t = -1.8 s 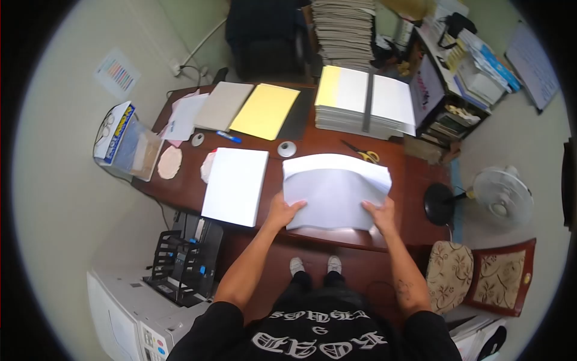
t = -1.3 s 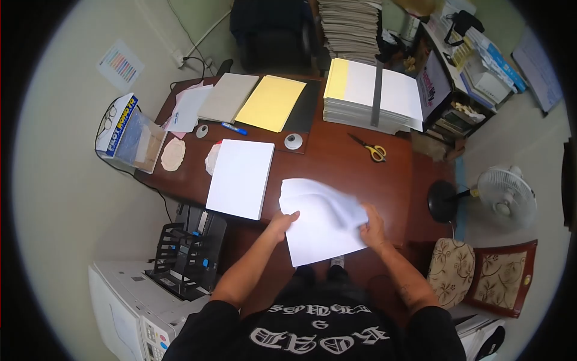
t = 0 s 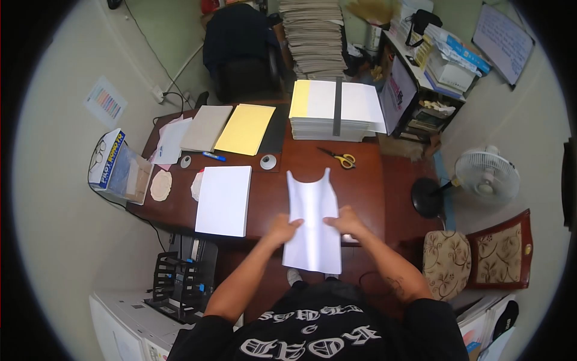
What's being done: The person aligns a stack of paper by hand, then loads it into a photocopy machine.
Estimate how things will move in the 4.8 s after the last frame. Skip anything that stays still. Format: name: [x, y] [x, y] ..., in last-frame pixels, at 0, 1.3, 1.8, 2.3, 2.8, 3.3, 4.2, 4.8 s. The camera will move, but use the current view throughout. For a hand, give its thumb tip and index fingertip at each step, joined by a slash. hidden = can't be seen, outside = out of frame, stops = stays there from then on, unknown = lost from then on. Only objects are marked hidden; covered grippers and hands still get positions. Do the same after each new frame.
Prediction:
stack of white paper: [312, 222] [306, 191] [307, 200] [296, 224] [311, 231] [306, 230] [295, 233] [304, 223]
left hand: [297, 222]/[288, 226] [275, 214]/[266, 201] [284, 213]/[277, 201] [280, 245]/[280, 241] [291, 241]/[294, 248] [289, 217]/[289, 223] [279, 221]/[278, 227] [295, 226]/[289, 207]
right hand: [328, 220]/[335, 220] [341, 211]/[344, 198] [332, 206]/[339, 193] [326, 225]/[340, 220] [329, 250]/[337, 240] [328, 229]/[331, 216] [315, 231]/[325, 224] [315, 224]/[325, 207]

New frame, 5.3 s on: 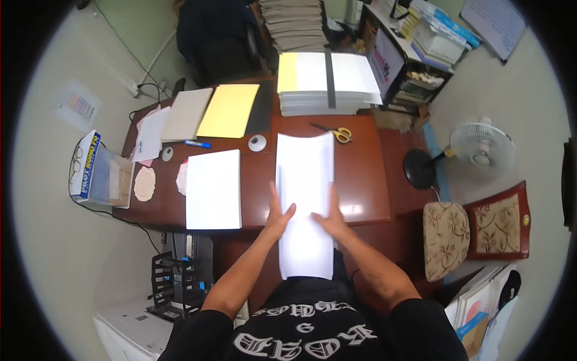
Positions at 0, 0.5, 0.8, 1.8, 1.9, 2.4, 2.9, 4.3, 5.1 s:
stack of white paper: [306, 208] [294, 213] [292, 213] [309, 199] [316, 201] [312, 197] [309, 194] [301, 199] [300, 209]
left hand: [296, 204]/[271, 183] [285, 211]/[281, 202] [282, 214]/[279, 201] [296, 171]/[298, 153] [323, 180]/[314, 150] [299, 168]/[288, 147] [326, 200]/[298, 179] [284, 205]/[277, 197] [282, 204]/[277, 205]
right hand: [314, 212]/[331, 185] [285, 212]/[295, 179] [298, 209]/[309, 177] [319, 189]/[323, 184] [319, 189]/[323, 184] [320, 189]/[323, 184] [320, 188]/[321, 182] [319, 185]/[319, 173] [319, 193]/[323, 180]

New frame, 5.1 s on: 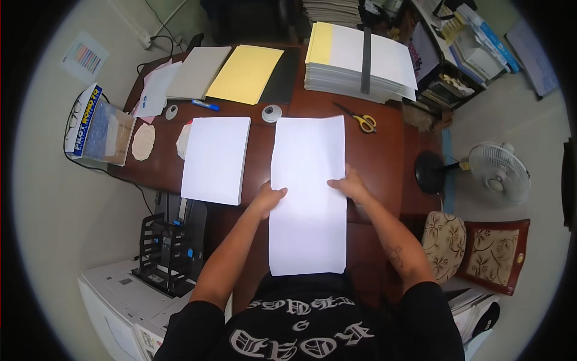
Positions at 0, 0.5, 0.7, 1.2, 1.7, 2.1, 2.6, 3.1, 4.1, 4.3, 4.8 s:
stack of white paper: [307, 196] [315, 190] [313, 191] [317, 192] [312, 197] [318, 114] [319, 156] [295, 158] [307, 199] [304, 179] [323, 147]
left hand: [289, 188]/[282, 187] [292, 189]/[284, 182] [296, 183]/[285, 179] [300, 186]/[289, 174] [284, 188]/[289, 188] [275, 166]/[274, 150] [297, 162]/[283, 139] [219, 170]/[279, 173] [294, 227]/[284, 218] [287, 219]/[285, 207] [296, 166]/[289, 152]
right hand: [331, 182]/[337, 168] [331, 177]/[338, 169] [333, 186]/[338, 175] [333, 180]/[340, 176] [333, 184]/[330, 181] [355, 164]/[355, 148] [345, 164]/[361, 142] [338, 187]/[338, 169] [314, 235]/[321, 214] [342, 221]/[337, 206] [343, 176]/[352, 156]

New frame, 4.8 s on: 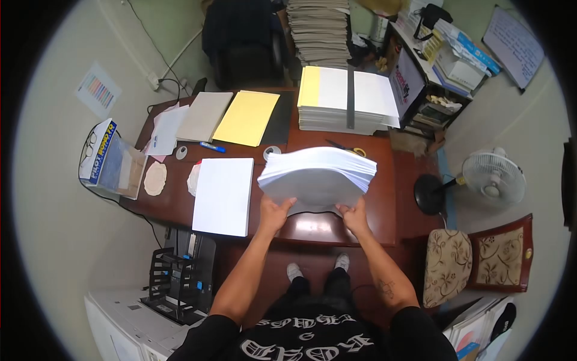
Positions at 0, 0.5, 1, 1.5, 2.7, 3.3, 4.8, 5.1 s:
stack of white paper: [316, 180] [313, 187] [309, 216] [308, 224] [294, 227] [307, 225] [311, 221] [314, 221]
left hand: [294, 198]/[288, 186] [297, 203]/[290, 190] [295, 222]/[291, 213] [291, 209]/[291, 213] [274, 228]/[278, 233] [288, 224]/[282, 223] [287, 224]/[288, 220] [292, 228]/[292, 226]
right hand: [336, 204]/[344, 185] [336, 204]/[343, 186] [329, 208]/[331, 210] [330, 214]/[331, 201] [325, 237]/[328, 223] [326, 218]/[331, 210] [311, 208]/[326, 181] [351, 223]/[363, 218]

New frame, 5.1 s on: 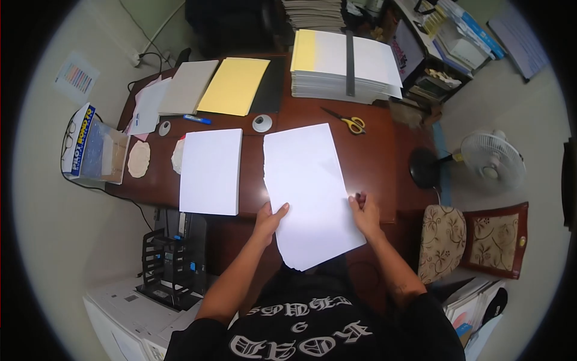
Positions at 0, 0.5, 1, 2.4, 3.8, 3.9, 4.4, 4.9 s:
stack of white paper: [310, 197] [305, 208] [308, 202] [315, 196] [308, 199] [309, 201] [295, 156] [308, 164]
left hand: [286, 205]/[286, 202] [278, 217]/[280, 214] [286, 208]/[272, 202] [311, 186]/[293, 162] [294, 200]/[291, 196] [286, 201]/[287, 199] [267, 199]/[265, 185] [283, 178]/[271, 157]
right hand: [350, 199]/[362, 194] [350, 191]/[329, 201] [330, 197]/[330, 194] [325, 186]/[329, 176] [319, 193]/[315, 183] [333, 194]/[327, 186] [330, 191]/[330, 175] [334, 174]/[347, 153]

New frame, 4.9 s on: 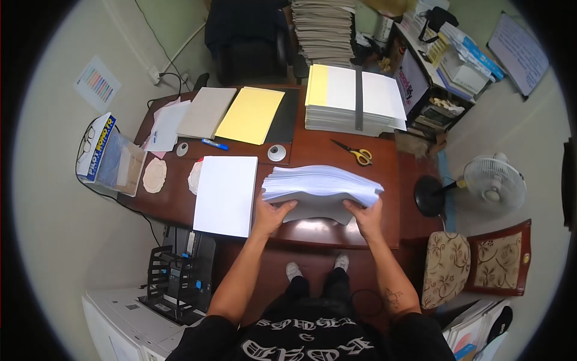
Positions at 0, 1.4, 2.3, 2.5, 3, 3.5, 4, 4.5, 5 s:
stack of white paper: [320, 192] [317, 200] [324, 224] [325, 226] [331, 225] [328, 229] [334, 239] [331, 234] [340, 192]
left hand: [296, 204]/[287, 185] [300, 213]/[294, 196] [272, 235]/[293, 250] [283, 229]/[292, 238] [301, 234]/[286, 229] [300, 218]/[288, 212] [322, 234]/[315, 221] [313, 237]/[313, 228] [299, 212]/[297, 196]
right hand: [343, 201]/[355, 183] [337, 227]/[336, 177] [353, 232]/[352, 231] [354, 237]/[354, 232] [357, 230]/[359, 225] [360, 232]/[364, 216] [344, 242]/[344, 233] [352, 240]/[350, 233] [369, 219]/[373, 209]

